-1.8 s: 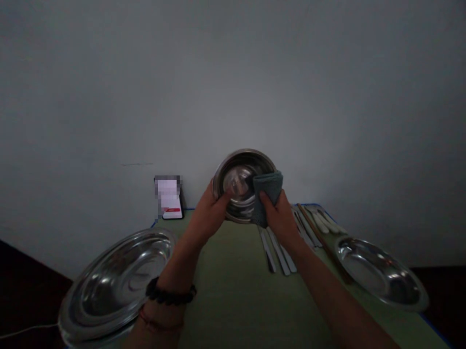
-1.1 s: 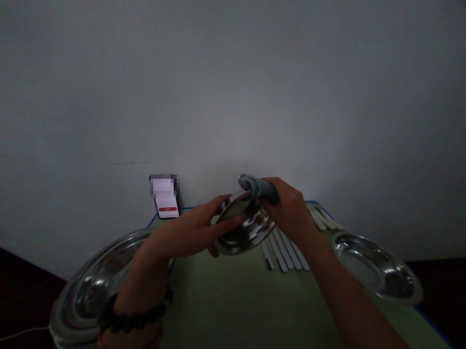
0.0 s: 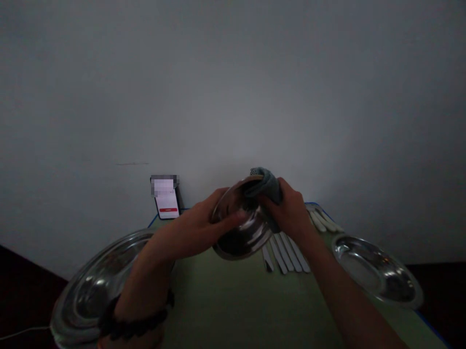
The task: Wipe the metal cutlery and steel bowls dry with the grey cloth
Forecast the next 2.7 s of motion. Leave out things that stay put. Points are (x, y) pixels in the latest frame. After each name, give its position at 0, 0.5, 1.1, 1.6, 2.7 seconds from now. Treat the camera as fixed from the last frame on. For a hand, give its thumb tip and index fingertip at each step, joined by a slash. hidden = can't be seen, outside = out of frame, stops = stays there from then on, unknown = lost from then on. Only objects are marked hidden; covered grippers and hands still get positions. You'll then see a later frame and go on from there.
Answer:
small steel bowl: (242, 218) (248, 196) (242, 211) (252, 184) (238, 181)
left hand: (243, 214)/(246, 197) (239, 190)/(234, 162) (237, 187)/(245, 170) (236, 193)/(232, 161) (230, 192)/(209, 163)
right hand: (260, 195)/(268, 193) (262, 188)/(266, 184) (264, 188)/(269, 189) (262, 188)/(261, 184) (252, 192)/(249, 193)

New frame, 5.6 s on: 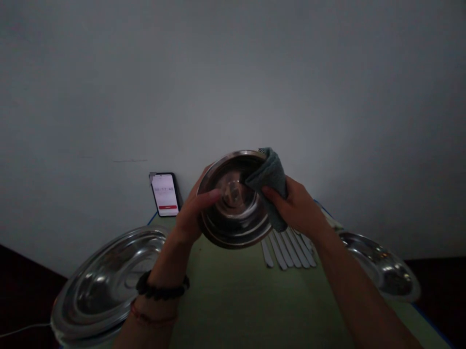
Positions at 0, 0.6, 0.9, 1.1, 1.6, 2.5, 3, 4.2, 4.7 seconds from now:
small steel bowl: (236, 199) (229, 181) (238, 200) (235, 192) (235, 188) (249, 200) (241, 195) (240, 195) (234, 196)
grey cloth: (270, 181) (255, 188) (267, 180) (264, 179) (257, 181) (257, 196) (232, 211) (231, 210) (255, 194)
left hand: (219, 188)/(227, 163) (215, 188)/(200, 158) (224, 188)/(233, 166) (219, 189)/(223, 164) (217, 180)/(220, 164) (238, 186)/(242, 172) (228, 180)/(236, 170) (223, 181)/(230, 168) (216, 177)/(227, 173)
right hand: (264, 187)/(262, 186) (251, 191)/(252, 186) (263, 185)/(262, 183) (261, 186)/(268, 174) (261, 190)/(267, 170) (243, 207)/(239, 185) (233, 214)/(216, 214) (230, 214)/(212, 198) (248, 210)/(243, 192)

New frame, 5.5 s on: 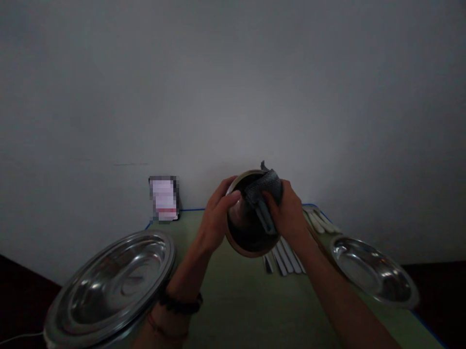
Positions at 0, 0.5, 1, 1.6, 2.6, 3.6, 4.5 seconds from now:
small steel bowl: (253, 213) (256, 193) (249, 219) (252, 216) (251, 198) (253, 219) (247, 196)
left hand: (238, 193)/(244, 179) (264, 211)/(233, 172) (238, 201)/(242, 175) (244, 206)/(242, 172) (252, 208)/(230, 160) (244, 211)/(240, 170) (251, 207)/(222, 160)
right hand: (266, 191)/(270, 185) (271, 188)/(272, 192) (267, 192)/(273, 197) (269, 191)/(272, 192) (276, 186)/(277, 192) stops

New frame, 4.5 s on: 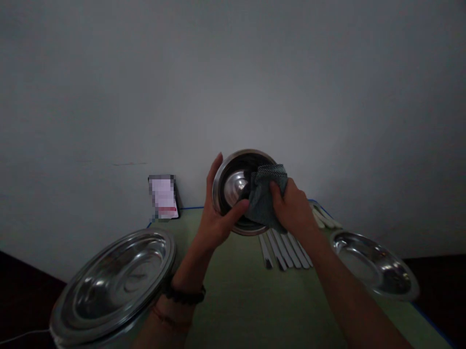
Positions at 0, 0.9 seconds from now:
left hand: (250, 202)/(220, 156) (242, 199)/(228, 162)

